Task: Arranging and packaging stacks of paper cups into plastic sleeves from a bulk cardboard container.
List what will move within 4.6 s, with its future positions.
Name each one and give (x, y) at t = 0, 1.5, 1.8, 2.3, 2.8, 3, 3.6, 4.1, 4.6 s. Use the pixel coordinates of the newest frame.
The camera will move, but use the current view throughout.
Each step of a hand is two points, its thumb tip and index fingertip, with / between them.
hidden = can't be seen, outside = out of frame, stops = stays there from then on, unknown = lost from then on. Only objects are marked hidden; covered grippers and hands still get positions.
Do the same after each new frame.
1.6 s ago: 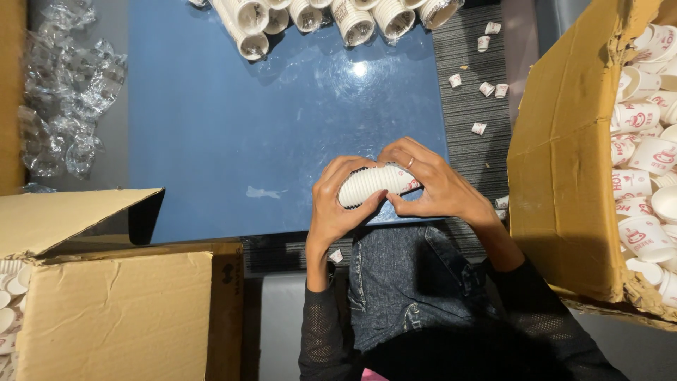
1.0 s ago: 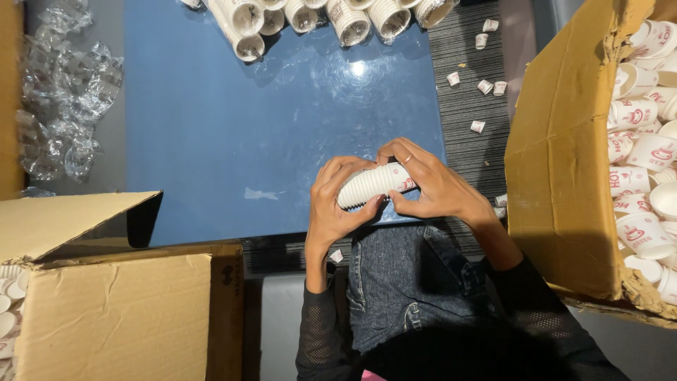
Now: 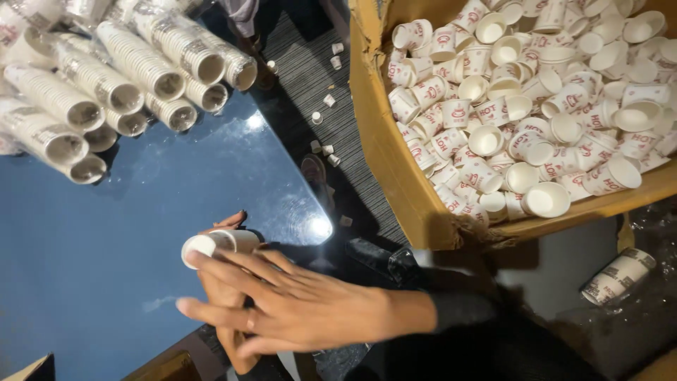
tall stack of white paper cups: (223, 246) (221, 262) (221, 262) (221, 262) (221, 262) (221, 262) (221, 262) (221, 262) (222, 276)
white paper cup with red print: hidden (473, 66) (400, 106) (180, 269) (196, 270) (196, 270) (196, 270) hidden hidden
white paper cup with red print: hidden hidden hidden hidden (448, 65) (436, 126) (151, 292) (197, 278) (223, 257)
white paper cup with red print: hidden hidden hidden hidden hidden hidden hidden (429, 48) (319, 301)
left hand: (233, 246)/(225, 225) (466, 114)/(450, 53) (411, 131)/(392, 92) (201, 275)/(141, 255) (294, 256)/(256, 238) (434, 194)/(375, 144) (191, 269)/(139, 280) (223, 260)/(176, 256) (248, 251)/(225, 238)
right hand: (246, 357)/(198, 302) (484, 81)/(466, 42) (459, 104)/(449, 50) (463, 103)/(454, 77) (459, 76)/(455, 56) (452, 132)/(429, 107) (427, 98)/(403, 73) (424, 71)/(438, 45) (328, 320)/(311, 278)

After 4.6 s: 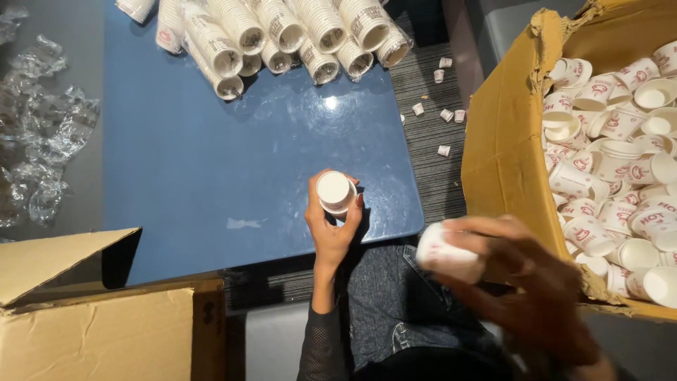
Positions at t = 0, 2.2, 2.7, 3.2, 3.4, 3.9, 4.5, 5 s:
tall stack of white paper cups: (338, 204) (376, 178) stops
clear plastic sleeve: hidden hidden hidden hidden hidden outside outside (570, 325)
right hand: (443, 274)/(460, 227) (367, 216)/(369, 188) (413, 255)/(410, 232) (633, 358)/(655, 358) outside outside outside (628, 347)/(622, 314)

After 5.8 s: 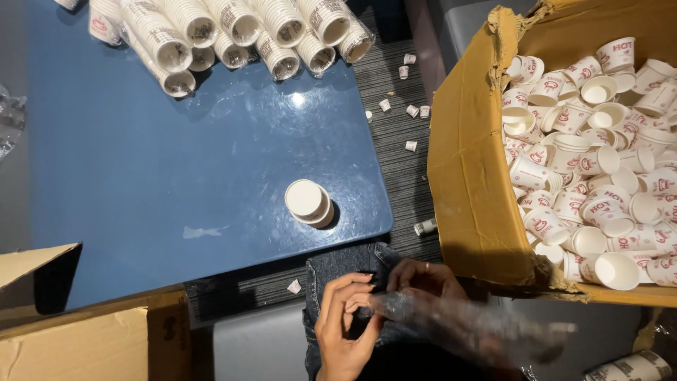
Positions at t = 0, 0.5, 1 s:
clear plastic sleeve: (471, 323) (476, 253) (458, 191)
left hand: (377, 310)/(374, 290) (364, 293)/(354, 273) (343, 266)/(336, 256)
right hand: (404, 290)/(401, 283) (404, 268)/(388, 272) (377, 262)/(362, 243)

